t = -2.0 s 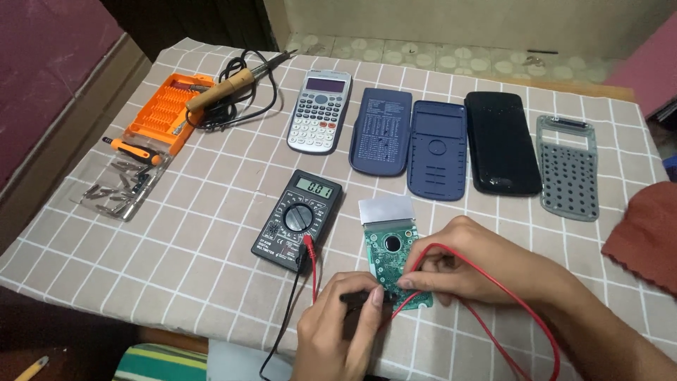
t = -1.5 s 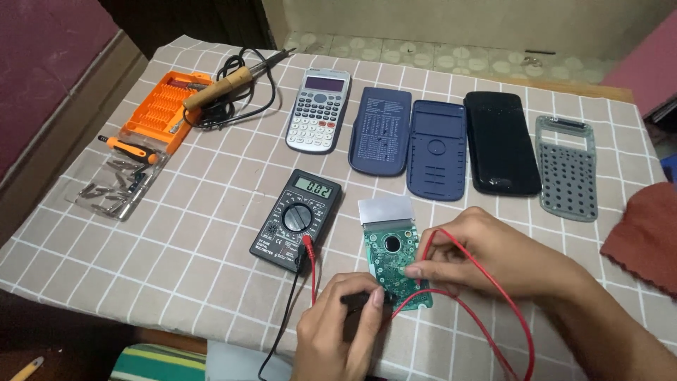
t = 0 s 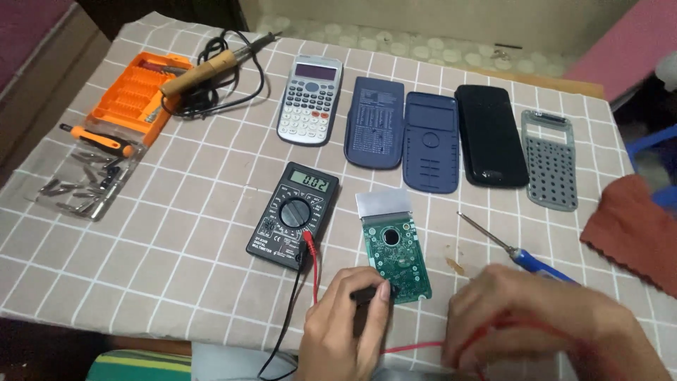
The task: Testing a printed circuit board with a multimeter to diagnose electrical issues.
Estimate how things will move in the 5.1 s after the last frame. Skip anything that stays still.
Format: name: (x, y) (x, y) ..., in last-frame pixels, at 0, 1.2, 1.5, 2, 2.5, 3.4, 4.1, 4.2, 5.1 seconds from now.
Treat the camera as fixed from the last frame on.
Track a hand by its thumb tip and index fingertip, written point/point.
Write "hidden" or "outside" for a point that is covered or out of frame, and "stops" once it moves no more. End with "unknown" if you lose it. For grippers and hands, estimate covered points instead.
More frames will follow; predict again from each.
black multimeter probe: (368, 293) (366, 300) (366, 298) (356, 293) (358, 295) hidden outside outside (339, 332)
red multimeter test lead: (481, 331) (459, 296) (460, 296) (461, 296) (459, 292) outside outside outside (486, 339)
left hand: (382, 289)/(380, 285) (381, 296)/(380, 291) (381, 296)/(380, 291) (369, 288)/(369, 285) (372, 290)/(370, 285) (444, 376)/(436, 380) outside outside (344, 330)/(349, 310)
right hand: (454, 368)/(448, 374) (426, 297)/(427, 296) (428, 298)/(426, 299) (427, 299)/(429, 297) (430, 293)/(429, 297) (449, 357)/outside outside outside (468, 337)/(463, 340)

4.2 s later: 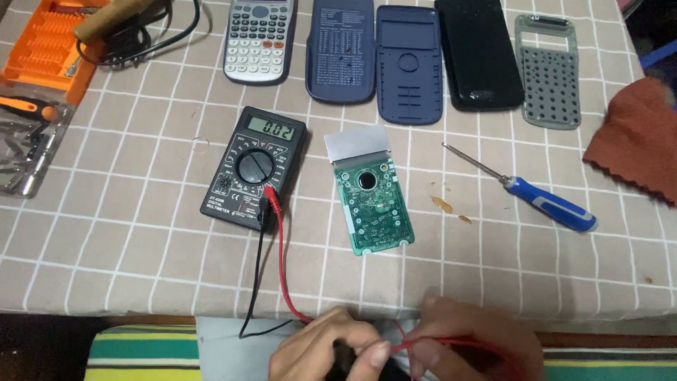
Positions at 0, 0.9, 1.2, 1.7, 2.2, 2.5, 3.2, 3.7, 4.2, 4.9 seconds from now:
black multimeter probe: (343, 357) (303, 284) (321, 282) stops
red multimeter test lead: (439, 341) (474, 274) (465, 252) (461, 253) (461, 254) (448, 243) (432, 250) stops
left hand: (388, 335)/(373, 359) (307, 282)/(315, 259) (346, 274)/(332, 258) (351, 267)/(346, 255) (350, 265)/(346, 254) (349, 264)/(345, 255) stops
right hand: (409, 339)/(412, 356) (454, 275)/(449, 278) (450, 256)/(445, 259) (446, 258)/(438, 262) (440, 258)/(435, 264) (423, 243)/(422, 241) (406, 249)/(412, 238) (410, 248)/(411, 239) stops

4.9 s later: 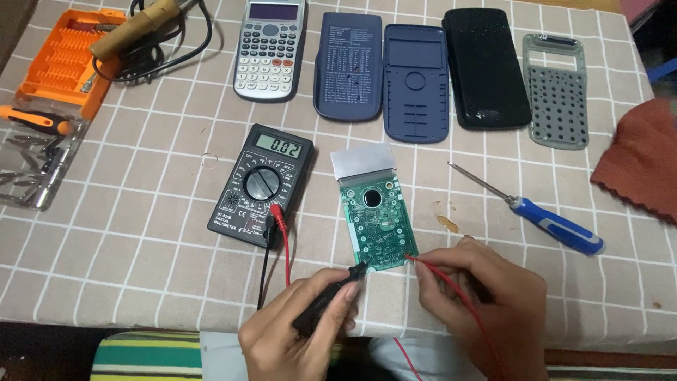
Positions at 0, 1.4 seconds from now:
red multimeter test lead: (439, 273) (418, 277)
right hand: (416, 271)/(418, 265) (394, 273)/(397, 268)

